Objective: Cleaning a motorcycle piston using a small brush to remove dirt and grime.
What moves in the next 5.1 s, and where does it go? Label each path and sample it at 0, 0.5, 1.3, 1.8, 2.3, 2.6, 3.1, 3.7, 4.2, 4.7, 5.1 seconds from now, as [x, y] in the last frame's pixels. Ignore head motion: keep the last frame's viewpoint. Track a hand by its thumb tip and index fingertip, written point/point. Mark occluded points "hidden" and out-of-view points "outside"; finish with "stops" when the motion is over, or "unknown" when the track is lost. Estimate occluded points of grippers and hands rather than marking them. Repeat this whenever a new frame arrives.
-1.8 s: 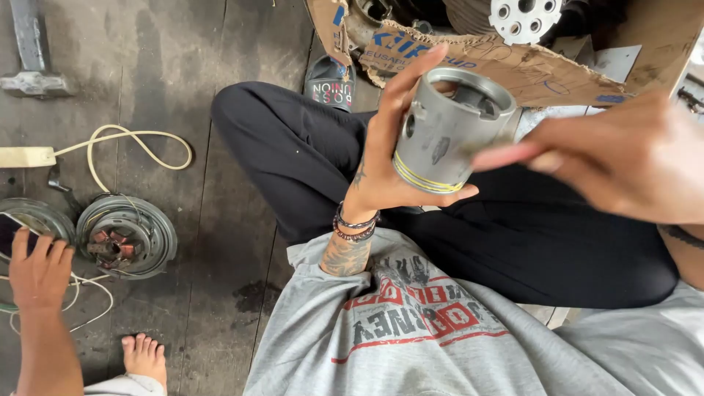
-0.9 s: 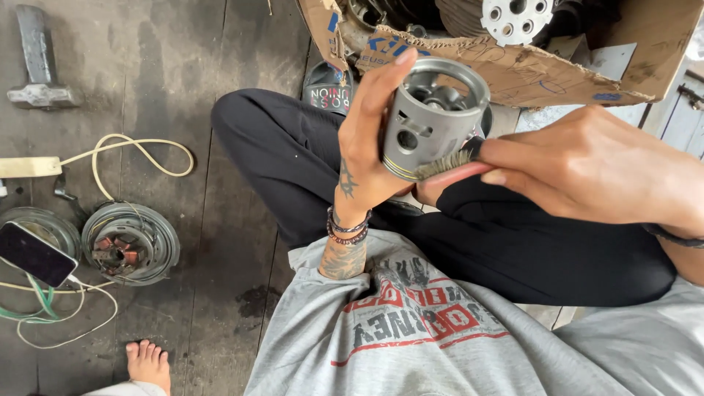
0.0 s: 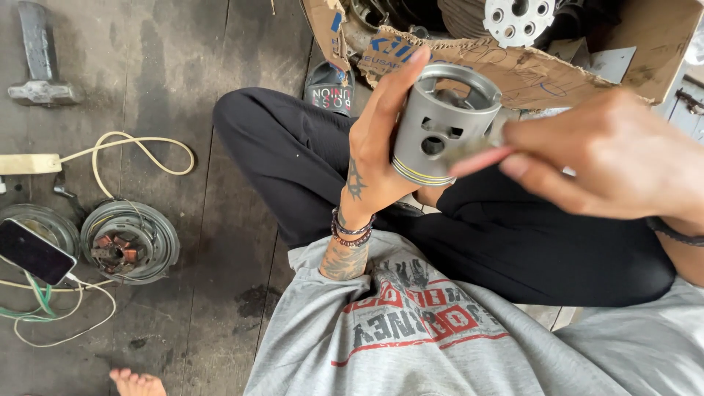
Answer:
silver metal piston: [443, 125] [430, 132] [460, 137] [435, 148] [447, 154] [458, 152] [503, 127] [567, 132] [561, 141] [546, 137] [538, 134]
red-handled brush: [500, 154] [484, 176] [511, 188] [527, 167] [527, 181] [527, 179] [533, 165] [619, 162] [610, 175] [586, 174] [579, 170]
left hand: [486, 147]/[418, 56] [446, 151]/[404, 81] [474, 166]/[427, 104] [451, 162]/[398, 127] [455, 174]/[412, 130] [461, 173]/[431, 118] [497, 147]/[443, 69] [433, 158]/[419, 133] [414, 171]/[417, 153] [424, 177]/[419, 158] [419, 173]/[422, 163]
right hand: [522, 161]/[522, 159] [502, 183]/[513, 181] [503, 196]/[547, 175] [521, 172]/[562, 152] [513, 189]/[557, 158] [511, 186]/[558, 156] [480, 172]/[505, 68] [560, 160]/[592, 74] [562, 162]/[590, 82] [536, 167]/[567, 81] [517, 174]/[558, 79]

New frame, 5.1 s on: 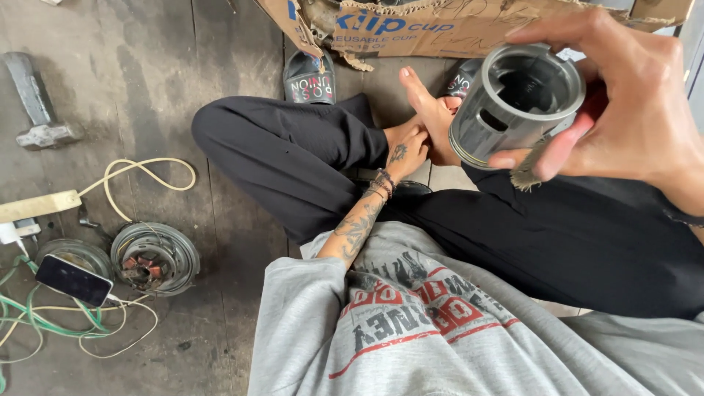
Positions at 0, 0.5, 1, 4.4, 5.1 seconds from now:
silver metal piston: [516, 106] [513, 100] [509, 92] [427, 140] [428, 142]
red-handled brush: [567, 141] [559, 134] [548, 122] hidden hidden
left hand: [424, 147]/[426, 136] [419, 138]/[421, 120] [424, 144]/[423, 132] [392, 117]/[440, 78] [388, 126]/[440, 81]
right hand: [498, 153]/[529, 37] [496, 148]/[522, 31] [494, 144]/[512, 24] unknown

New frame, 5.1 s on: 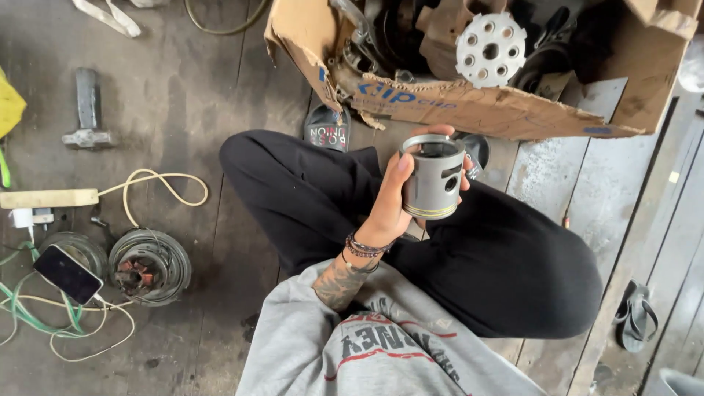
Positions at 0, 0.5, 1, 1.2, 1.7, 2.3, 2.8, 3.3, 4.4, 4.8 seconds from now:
silver metal piston: [432, 177] [437, 183] [423, 183] [417, 181] [412, 185] [414, 190] [423, 199] [422, 202] [390, 209] [402, 214]
red-handled brush: hidden [477, 160] [514, 149] [478, 178] [497, 147] [508, 149] [517, 169] [518, 169] [495, 186] [487, 190]
left hand: [403, 159]/[448, 134] [412, 185]/[431, 117] [454, 230]/[410, 119] [450, 229]/[403, 130] [446, 224]/[393, 128] [442, 236]/[400, 132] [443, 240]/[402, 155] [446, 246]/[410, 156] [416, 169]/[462, 188] [389, 271]/[425, 168]

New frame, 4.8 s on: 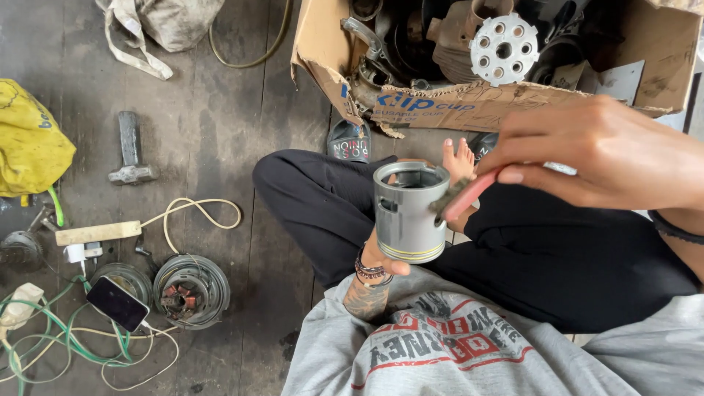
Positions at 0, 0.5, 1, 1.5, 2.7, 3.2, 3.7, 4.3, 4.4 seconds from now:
silver metal piston: [410, 212] [435, 199] [422, 183] [423, 175] [444, 190] [443, 221] [434, 197] [425, 178] [423, 179]
red-handled brush: [489, 179] [500, 196] [492, 164] [479, 194] [554, 150] [534, 181] [540, 168] [507, 163] [501, 172]
left hand: [403, 269]/[427, 165] [458, 253]/[434, 159] [455, 229]/[416, 150] [462, 220]/[409, 150] [461, 226]/[419, 159] [419, 247]/[440, 185] [417, 233]/[422, 164] [444, 226]/[403, 157] [443, 226]/[402, 157]
right hand: [511, 178]/[494, 173] [523, 194]/[518, 183] [511, 175]/[501, 168] [511, 189]/[495, 177] [513, 180]/[545, 151] [513, 218]/[531, 183] [509, 187]/[541, 165] [516, 166]/[516, 151] [514, 171]/[513, 155]

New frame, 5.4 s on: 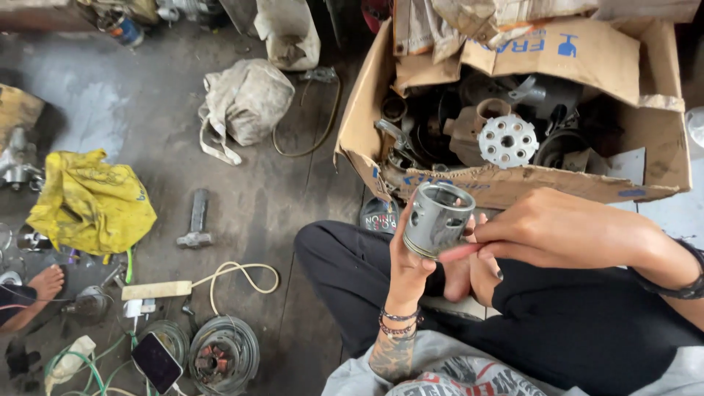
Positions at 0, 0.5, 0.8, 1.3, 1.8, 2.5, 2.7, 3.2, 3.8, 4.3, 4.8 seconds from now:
silver metal piston: [437, 221] [426, 216] [424, 222] [434, 227] [441, 240] [441, 252] [439, 249] [436, 248] stops
red-handled brush: [475, 247] [470, 219] [471, 223] [477, 217] [476, 268] [484, 278] [494, 230] [482, 267] [473, 267] [474, 254] [472, 235]
left hand: [436, 267]/[422, 195] [423, 257]/[413, 201] [410, 259]/[419, 205] [422, 263]/[424, 203] [434, 286]/[431, 200] [463, 299]/[432, 210] [464, 300]/[429, 208] [466, 291]/[420, 207] [465, 296]/[416, 206] [462, 289]/[415, 204] [460, 288]/[412, 205]
right hand: [496, 249]/[492, 244] [494, 229]/[467, 218] [493, 230]/[469, 222] [499, 231]/[487, 225] [498, 262]/[486, 258] [513, 272]/[507, 264] [520, 245]/[505, 235] [510, 267]/[497, 264] [500, 270]/[490, 265] [504, 258]/[485, 249] [503, 253]/[481, 239]

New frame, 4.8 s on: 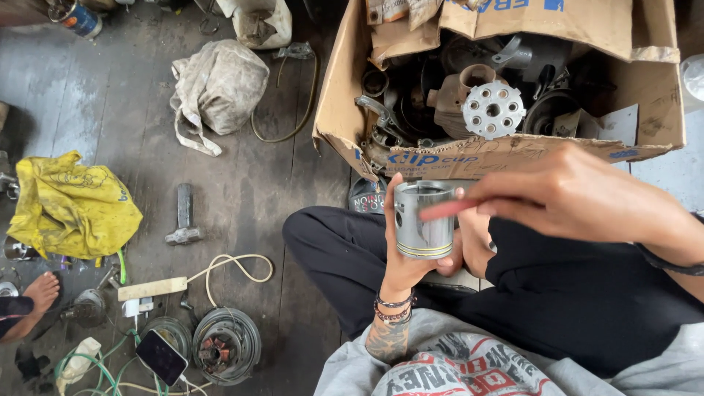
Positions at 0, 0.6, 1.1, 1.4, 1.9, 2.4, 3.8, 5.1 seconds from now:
silver metal piston: [424, 220] [424, 218] [519, 149] [560, 136] [523, 163] [507, 148] [534, 180] [523, 207]
red-handled brush: [464, 205] [470, 181] outside outside [632, 221] [587, 202] [633, 239] [649, 233]
left hand: [456, 261]/[400, 176] [457, 262]/[401, 177] [515, 190]/[524, 81] [574, 176]/[578, 97] [540, 171]/[553, 139] [526, 154]/[542, 133] [544, 186]/[566, 150] [508, 230]/[547, 195]
right hand: [498, 222]/[474, 208] [500, 192]/[484, 174] outside outside [631, 229]/[585, 212] [566, 188]/[530, 180] [634, 234]/[587, 233] [603, 232]/[673, 209]

